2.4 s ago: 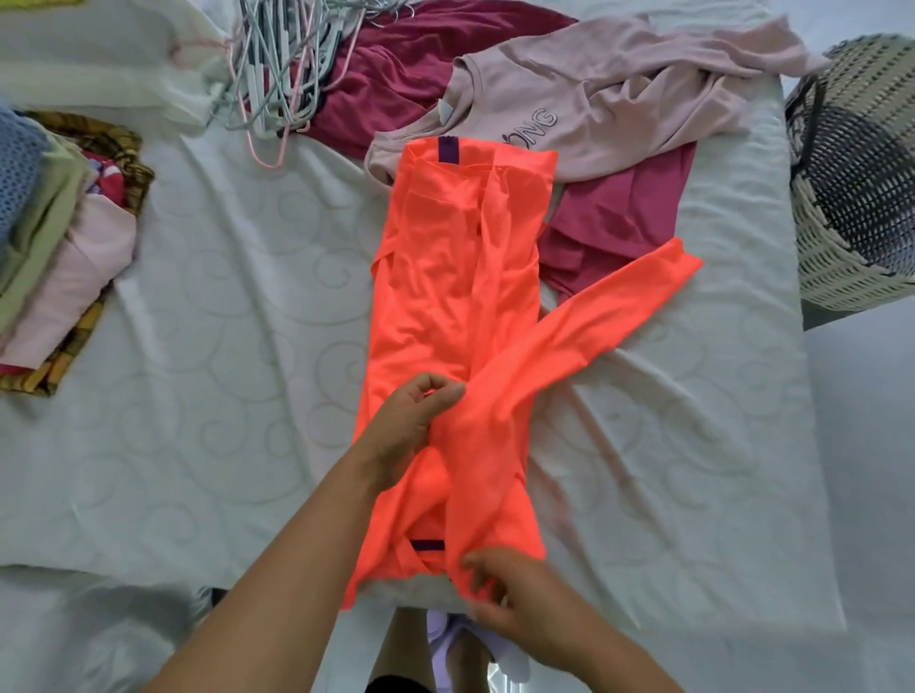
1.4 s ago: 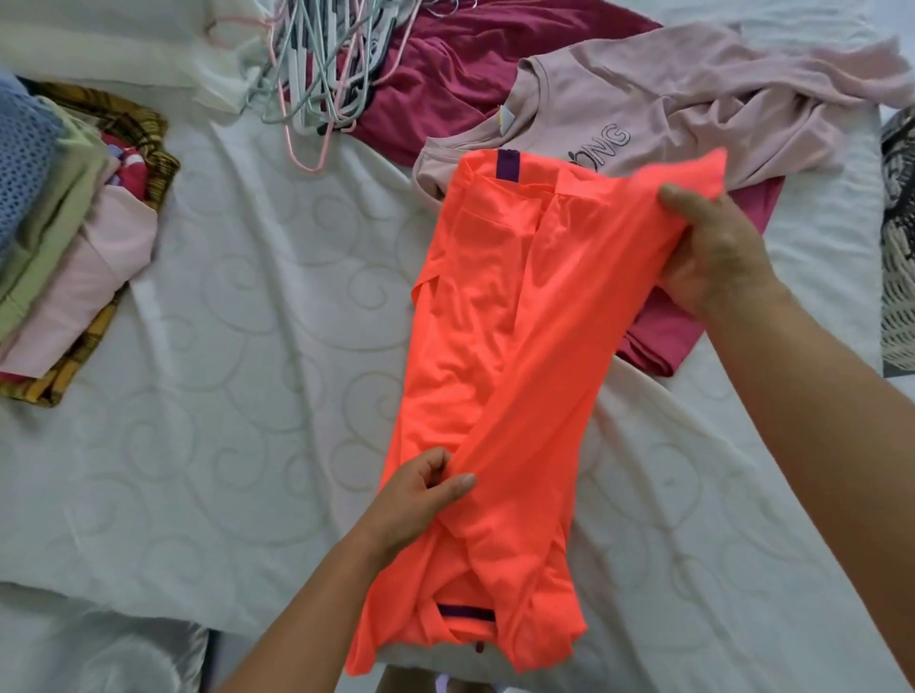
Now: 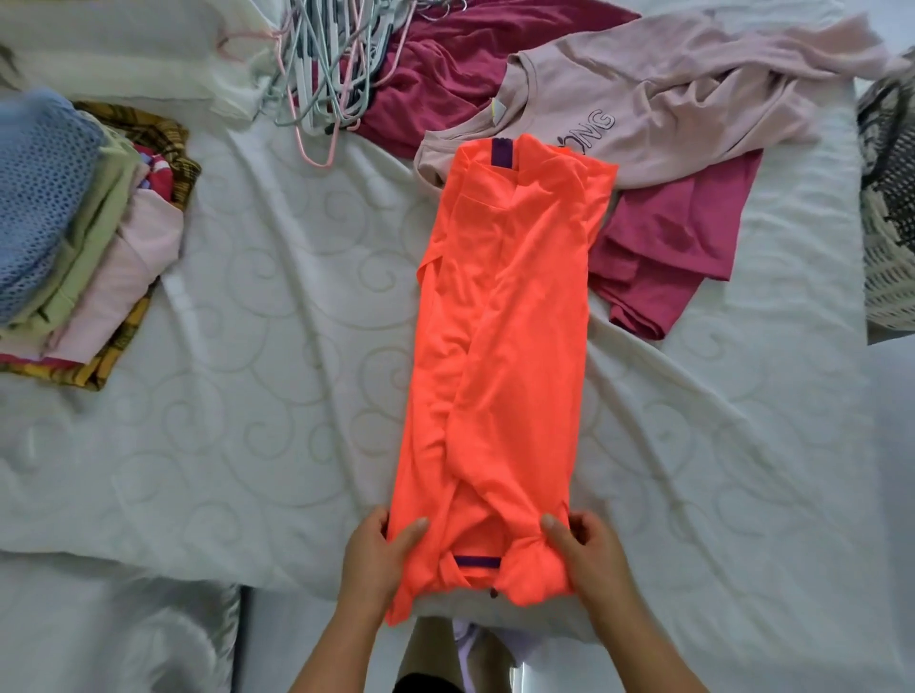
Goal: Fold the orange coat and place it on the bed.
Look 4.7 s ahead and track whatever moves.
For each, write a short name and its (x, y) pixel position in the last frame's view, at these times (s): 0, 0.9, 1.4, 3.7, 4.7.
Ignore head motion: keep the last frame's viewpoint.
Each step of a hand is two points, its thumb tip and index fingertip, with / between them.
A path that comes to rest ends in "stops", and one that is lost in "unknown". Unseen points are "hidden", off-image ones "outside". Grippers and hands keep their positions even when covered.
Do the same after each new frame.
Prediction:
neon orange zip coat: (503, 364) (504, 451) (518, 315) outside outside
left hand: (436, 514)/(411, 521) (441, 653)/(415, 604) (444, 217)/(465, 237) outside outside
right hand: (539, 521)/(549, 522) (584, 689)/(567, 642) (626, 275)/(624, 283) outside (146, 264)/(150, 260)

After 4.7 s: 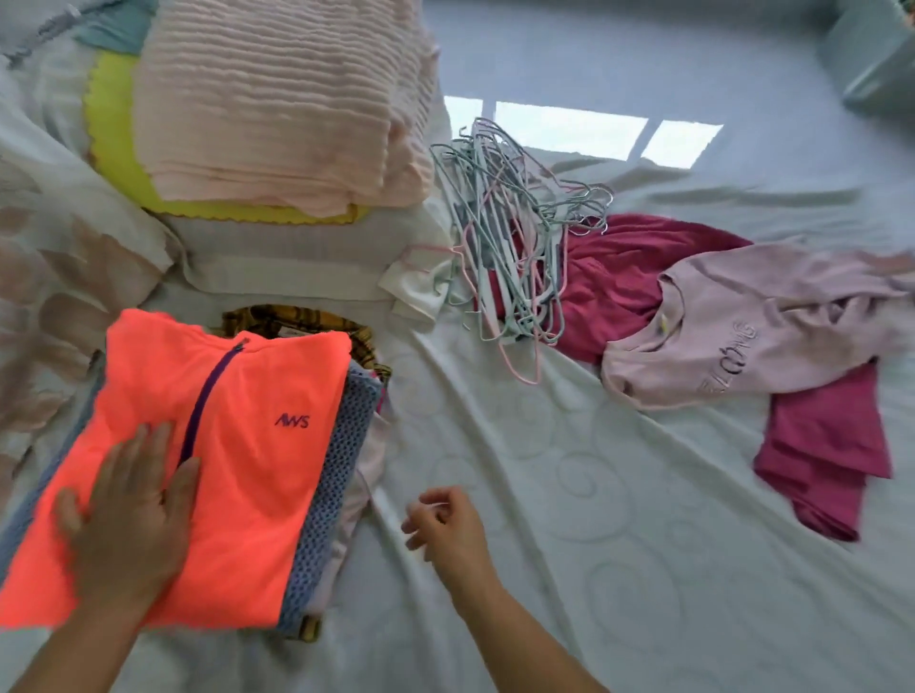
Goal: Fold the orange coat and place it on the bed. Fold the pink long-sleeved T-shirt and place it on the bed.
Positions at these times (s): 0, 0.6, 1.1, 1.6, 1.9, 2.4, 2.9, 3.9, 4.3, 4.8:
neon orange zip coat: (207, 464) (215, 437) stops
pink long-sleeved T-shirt: (765, 326) (841, 332) outside hidden hidden hidden hidden hidden hidden outside
left hand: (198, 459)/(160, 440) (558, 533)/(574, 544) (685, 476)/(681, 486) outside unknown
right hand: (412, 506)/(422, 504) (624, 404)/(627, 412) (760, 598)/(713, 583) (748, 457)/(701, 412) (747, 618)/(808, 648) unknown

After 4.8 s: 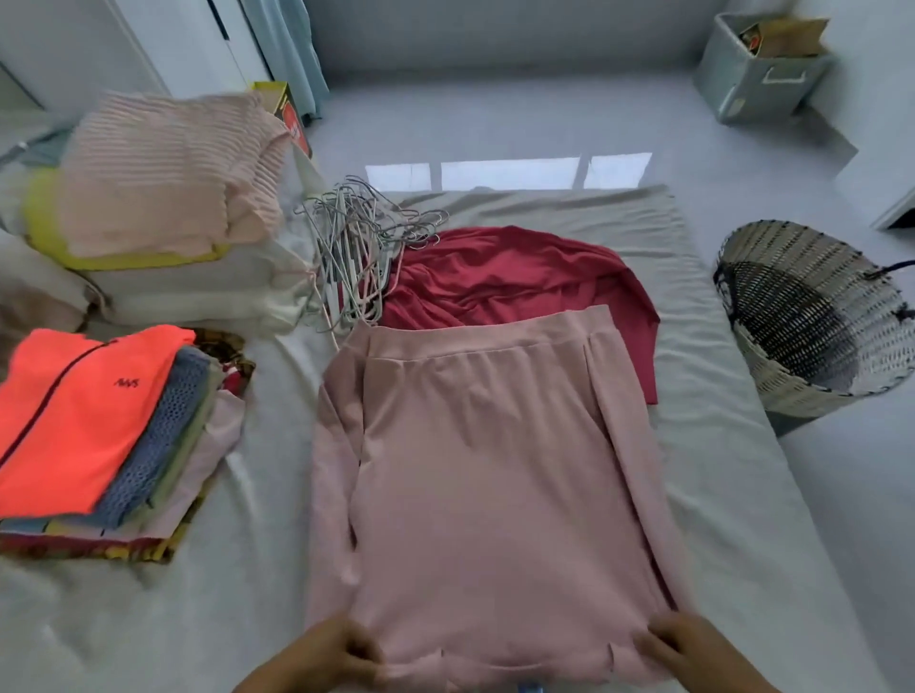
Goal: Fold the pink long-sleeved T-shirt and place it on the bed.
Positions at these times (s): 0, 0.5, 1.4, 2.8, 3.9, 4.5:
pink long-sleeved T-shirt: (493, 500) (493, 509) (503, 488) (499, 517) (496, 516) (501, 522)
left hand: (396, 667)/(380, 680) (415, 562)/(423, 543) (375, 388)/(367, 385) (282, 535)/(278, 563) (360, 670)/(357, 638) outside
right hand: (614, 631)/(648, 660) (575, 511)/(569, 499) (602, 349)/(599, 355) (552, 543)/(543, 537) (507, 499)/(502, 494) (602, 506)/(584, 494)

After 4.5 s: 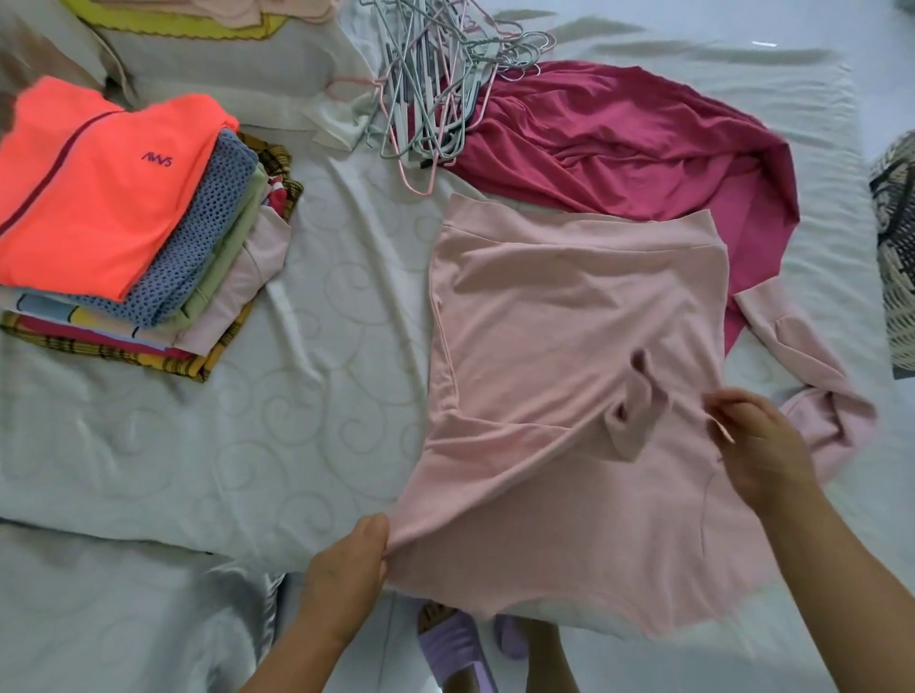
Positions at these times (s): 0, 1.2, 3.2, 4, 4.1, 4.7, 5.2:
pink long-sleeved T-shirt: (579, 407) (588, 412) (653, 438) (618, 382) (620, 384) (620, 394) (618, 412)
left hand: (381, 576)/(377, 548) (492, 566)/(483, 529) (536, 603)/(509, 543) (487, 536)/(467, 545) (487, 531)/(473, 540) (487, 523)/(463, 537) (463, 531)/(457, 540)
right hand: (713, 409)/(704, 390) (751, 472)/(751, 476) outside (554, 238)/(540, 236) (546, 288)/(529, 289) (574, 438)/(574, 434) (570, 440)/(584, 448)

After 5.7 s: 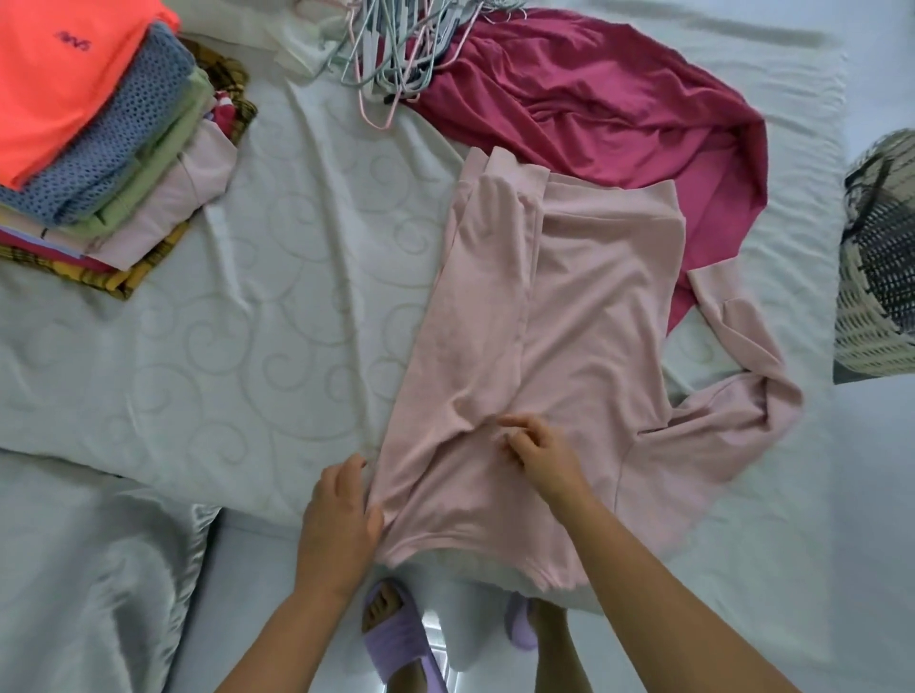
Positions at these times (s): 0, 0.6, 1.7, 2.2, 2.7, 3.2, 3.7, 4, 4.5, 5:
pink long-sleeved T-shirt: (550, 372) (546, 367) (508, 343) (490, 358) (508, 337) (503, 337) (496, 365) (530, 344) (503, 357) (518, 353)
left hand: (378, 499)/(363, 464) (719, 511)/(657, 463) (455, 417)/(466, 441) (467, 481)/(449, 480) (464, 268)/(433, 261) (407, 183)/(410, 183) (166, 210)/(174, 207) (524, 50)/(515, 48) (530, 295)/(510, 289) (530, 314)/(514, 324)
right hand: (512, 433)/(495, 419) (760, 356)/(747, 366) (634, 198)/(636, 209) (549, 272)/(535, 266) (507, 420)/(505, 423) (492, 500)/(488, 482) (493, 533)/(483, 523) (518, 525)/(519, 529) (522, 514)/(534, 531) (615, 317)/(610, 326)

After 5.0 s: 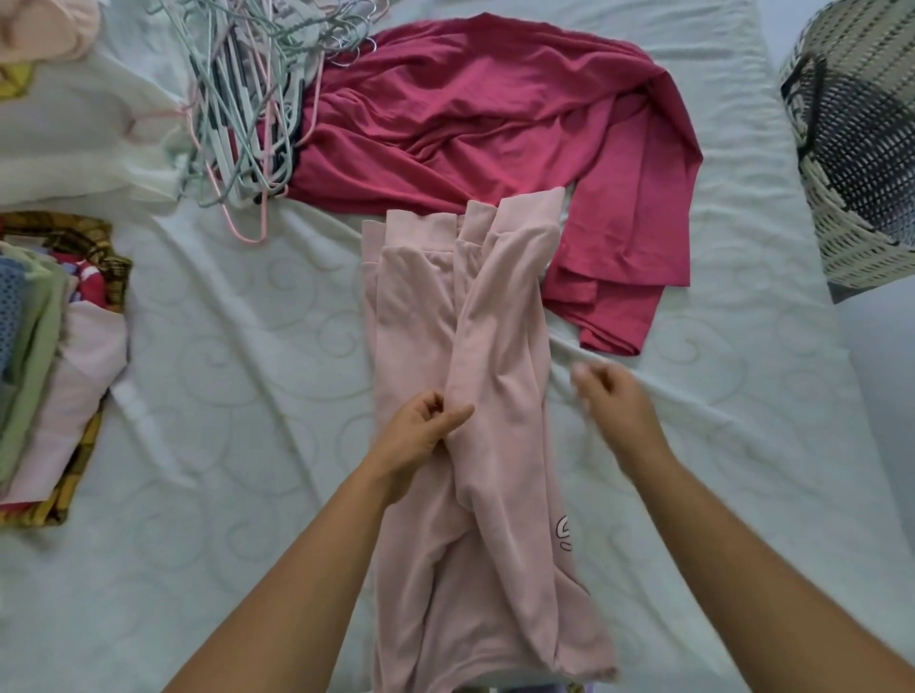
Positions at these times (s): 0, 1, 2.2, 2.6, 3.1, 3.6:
pink long-sleeved T-shirt: (479, 450) (454, 440) (458, 581) (453, 386) (435, 333) (449, 340)
left hand: (477, 404)/(466, 413) (461, 466)/(432, 449) (371, 664)/(354, 661) (360, 319)/(370, 325) (420, 369)/(413, 329) (407, 374)/(379, 348)
right hand: (572, 368)/(570, 379) (522, 415)/(532, 411) (583, 672)/(603, 615) (542, 314)/(527, 328) (477, 351)/(479, 313) (502, 356)/(530, 324)

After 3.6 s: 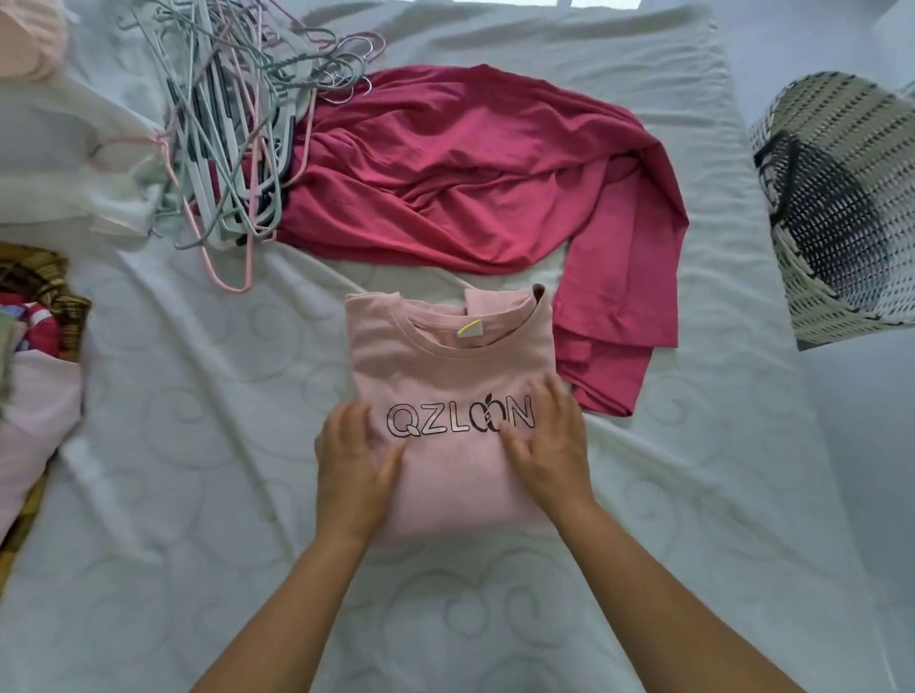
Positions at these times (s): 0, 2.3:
pink long-sleeved T-shirt: (455, 414) outside

